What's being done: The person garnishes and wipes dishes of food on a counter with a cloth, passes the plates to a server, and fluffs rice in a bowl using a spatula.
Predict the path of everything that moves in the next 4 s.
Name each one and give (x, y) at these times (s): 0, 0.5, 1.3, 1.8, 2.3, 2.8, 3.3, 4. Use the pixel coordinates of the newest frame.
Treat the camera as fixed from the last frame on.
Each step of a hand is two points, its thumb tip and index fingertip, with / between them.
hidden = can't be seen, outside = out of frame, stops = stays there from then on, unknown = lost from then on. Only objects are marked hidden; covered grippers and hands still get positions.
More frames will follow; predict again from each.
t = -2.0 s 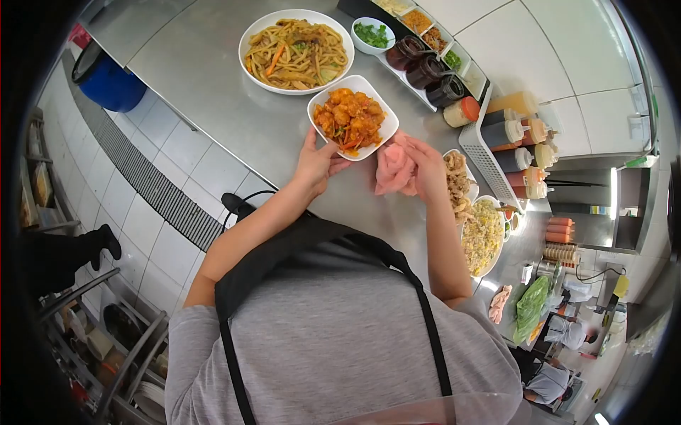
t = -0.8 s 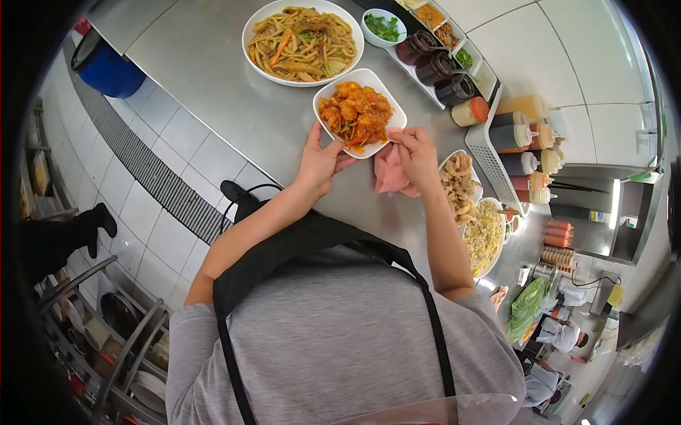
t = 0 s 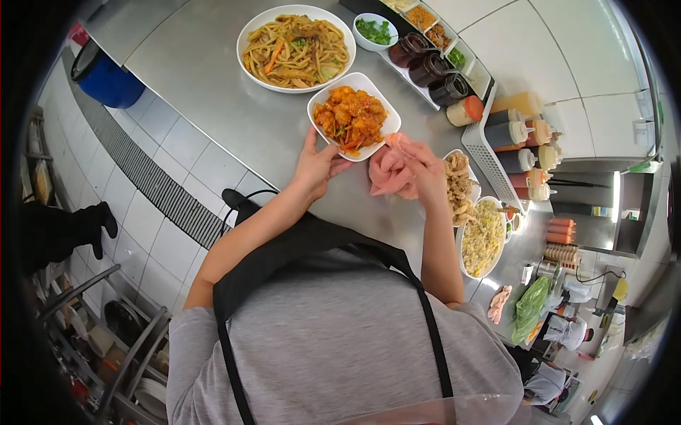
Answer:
bright pink cloth: (390, 170) (391, 164) (386, 162) (394, 165) (399, 167) (406, 149) (403, 156) (377, 165)
left hand: (341, 143)/(320, 125) (338, 148)/(319, 125) (337, 147)/(319, 126) (338, 147)/(321, 124) (337, 147)/(320, 125) (335, 147)/(322, 126) (341, 148)/(322, 127) (345, 145)/(335, 123)
right hand: (406, 158)/(399, 146) (386, 178)/(390, 175) (382, 166)/(391, 157) (388, 190)/(396, 189) (419, 159)/(416, 159) (367, 156)/(370, 153) (357, 164)/(351, 153) (377, 162)/(382, 158)

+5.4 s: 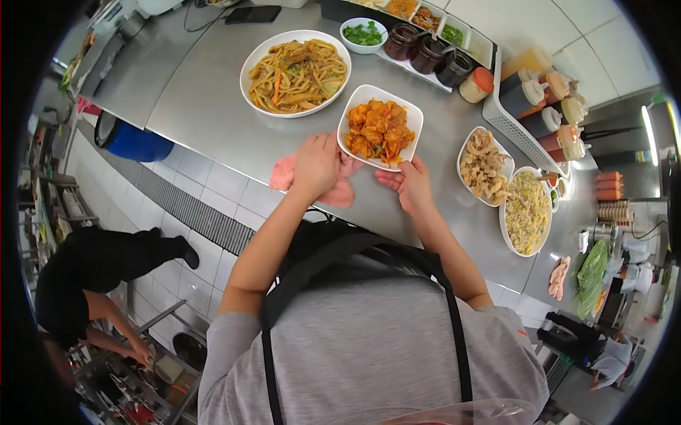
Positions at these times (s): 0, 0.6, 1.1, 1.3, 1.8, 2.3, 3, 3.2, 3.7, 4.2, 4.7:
square white bowl of orange glazed chicken: (380, 127) (444, 218) (461, 223) (470, 218) (477, 211) stops
bright pink cloth: (317, 178) (375, 148) (382, 145) (382, 145) (368, 145) (352, 143) stops
ticket spike with paper receipts: hidden (584, 241) (584, 241) (584, 241) (584, 241) (584, 241) (584, 241) (584, 241) (592, 239) (594, 231) (594, 231)
left hand: (338, 153)/(338, 139) (417, 140)/(423, 128) (469, 185)/(461, 181) (470, 181)/(464, 176) (380, 156)/(380, 144) (364, 148)/(368, 135) (531, 306)/(542, 300) (573, 284)/(579, 276) (599, 233)/(594, 234) (598, 230)/(597, 221) (564, 277)/(570, 262)
right hand: (400, 162)/(395, 152) (456, 256)/(454, 238) (470, 258)/(470, 242) (479, 251)/(478, 236) (510, 259)/(505, 254) (523, 305)/(517, 304) (570, 315)/(572, 313) (583, 307)/(585, 305) (572, 329)/(572, 328) (590, 326)/(587, 324) (591, 316)/(591, 314)

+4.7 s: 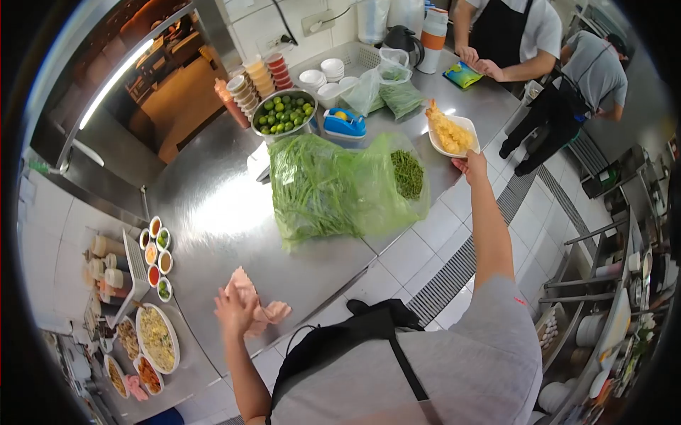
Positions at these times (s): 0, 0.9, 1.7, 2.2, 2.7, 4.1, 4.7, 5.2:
pale peach cloth: (253, 304) (242, 342) (219, 406) (217, 389) (201, 313) (211, 362) (199, 339) (197, 351)
white dish of shrimp tempura: (452, 135) (220, 306) (191, 376) (179, 342) (178, 337) (200, 303) (192, 320) (188, 269)
left hand: (251, 294)/(230, 280) (214, 343)/(212, 324) (204, 407)/(207, 400) (200, 383)/(206, 376) (190, 350)/(192, 343) (219, 368)/(201, 350) (186, 336)/(187, 328) (188, 345)/(191, 338)
right hand: (466, 150)/(467, 145) (249, 308)/(244, 288) (215, 376)/(207, 362) (207, 371)/(207, 353) (198, 315)/(195, 311) (198, 274)/(200, 261) (216, 321)/(210, 315) (210, 270)/(205, 269)

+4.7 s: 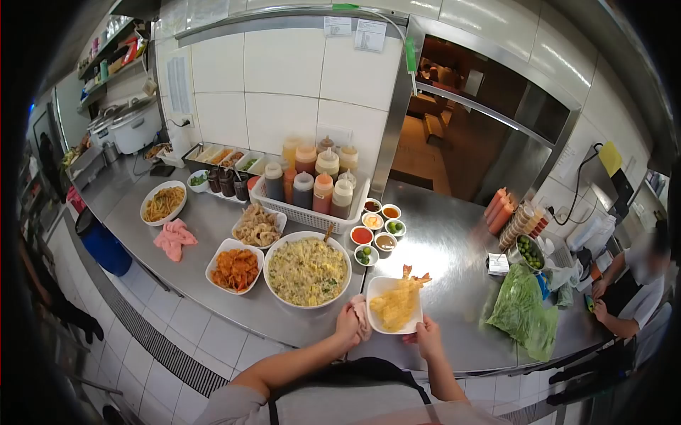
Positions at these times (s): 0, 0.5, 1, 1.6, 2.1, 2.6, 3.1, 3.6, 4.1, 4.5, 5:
square white bowl of orange glazed chicken: (235, 268) (235, 268) (235, 268) (235, 268) (247, 284) (352, 305) (409, 273) (412, 263) stops
pale peach cloth: (359, 317) (369, 326) (283, 344) (247, 308) (238, 327) (325, 342) (390, 305) (389, 304) (381, 313) (267, 290) (244, 289)
white dish of shrimp tempura: (395, 304) (424, 272) (444, 234) stops
large round bowl of fried rice: (308, 270) (308, 270) (308, 270) (308, 271) (331, 303) (435, 304) (463, 281) stops
left hand: (353, 304)/(359, 299) (374, 316)/(382, 314) (277, 327)/(283, 333) (234, 289)/(221, 282) (234, 308)/(229, 293) (330, 322)/(327, 303) (397, 285)/(395, 274) (393, 283)/(386, 269) (389, 294)/(391, 285) (276, 292)/(273, 282) (253, 288)/(247, 279)
right hand: (419, 324)/(411, 316) (443, 291)/(436, 286) (459, 246)/(460, 249) (336, 292)/(340, 281) (368, 324)/(373, 312) (462, 328)/(466, 320) (488, 304)/(491, 304) (463, 315)/(471, 315) (427, 317)/(424, 313) (307, 243)/(304, 244) (279, 229)/(279, 229)

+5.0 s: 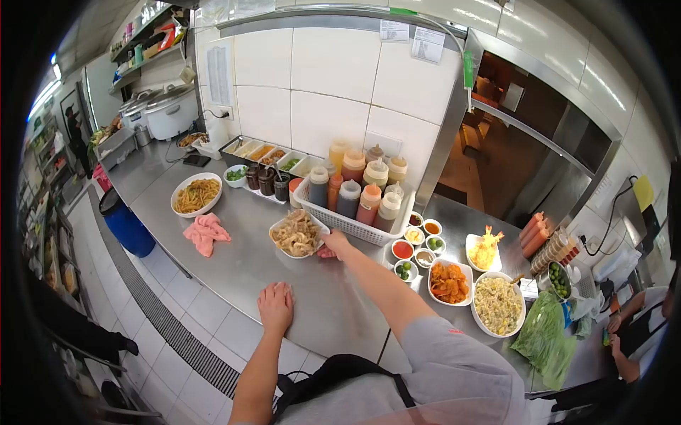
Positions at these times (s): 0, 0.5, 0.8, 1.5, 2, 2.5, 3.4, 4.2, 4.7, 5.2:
bright pink cloth: (206, 233) (206, 233) (206, 233) (206, 233) (206, 233) (206, 233) (206, 233) (206, 233) (209, 230) (342, 311)
square white bowl of pale fried meat: (298, 234) (345, 286) (406, 327) (453, 330) stops
left hand: (288, 294)/(283, 285) (289, 296)/(283, 287) (289, 296)/(285, 287) (289, 298)/(286, 288) (290, 297)/(287, 288) (291, 297)/(287, 287) (289, 298)/(286, 290) (270, 267)/(253, 249) (222, 237)/(214, 230) (329, 340)/(322, 334)
right hand: (320, 235)/(319, 234) (369, 303)/(368, 290) (421, 351)/(427, 336) (463, 355)/(470, 350) (512, 330)/(509, 328) (500, 333)/(492, 336) (460, 350)/(463, 340) (410, 411)/(411, 406) (419, 402)/(420, 398) (345, 314)/(344, 288)

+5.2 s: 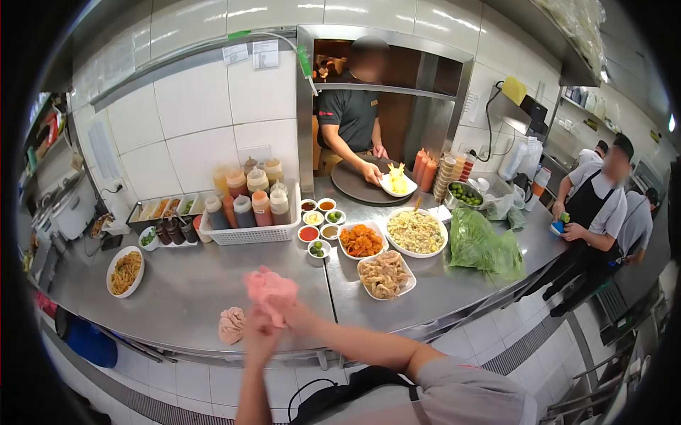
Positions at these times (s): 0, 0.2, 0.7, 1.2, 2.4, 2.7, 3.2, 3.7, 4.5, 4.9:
bright pink cloth: (270, 293) (333, 250) (433, 32) (450, 48) (507, 71) (486, 60) (483, 60) (496, 98) (477, 70) (472, 80)
left hand: (279, 326)/(270, 323) (319, 330)/(311, 313) (332, 327)/(313, 323) (351, 288)/(330, 281) (391, 348)/(365, 346) (403, 314)/(379, 314) (412, 291)/(391, 288) (405, 333)/(385, 323) (420, 292)/(396, 296) (414, 305)/(391, 305)
right hand: (274, 294)/(264, 276) (344, 223)/(325, 219) (411, 25)/(420, 13) (430, 39)/(432, 34) (502, 70)/(503, 68) (473, 49)/(475, 46) (476, 57)/(472, 53) (494, 82)/(491, 85) (472, 57)/(470, 52) (471, 64)/(471, 65)

